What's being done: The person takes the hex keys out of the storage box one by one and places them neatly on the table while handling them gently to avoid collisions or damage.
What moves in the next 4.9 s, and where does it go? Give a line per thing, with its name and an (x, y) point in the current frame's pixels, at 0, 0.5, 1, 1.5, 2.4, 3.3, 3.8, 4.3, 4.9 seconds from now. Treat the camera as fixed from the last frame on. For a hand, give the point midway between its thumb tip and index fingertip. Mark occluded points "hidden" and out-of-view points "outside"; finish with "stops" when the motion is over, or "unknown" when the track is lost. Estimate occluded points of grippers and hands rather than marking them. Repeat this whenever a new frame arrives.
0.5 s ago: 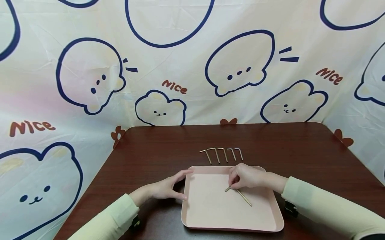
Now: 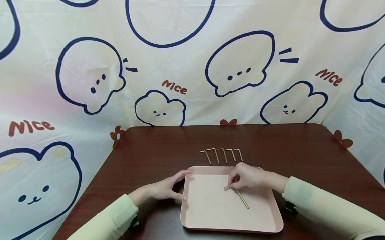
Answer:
large brass-colored hex key: (240, 195) (239, 186) (241, 175) (245, 163) (254, 148) (263, 145) (259, 150) (254, 154) (253, 155)
right hand: (227, 187) (225, 178) (229, 167) (233, 155) (244, 139) (254, 137) (251, 142) (246, 147) (245, 149)

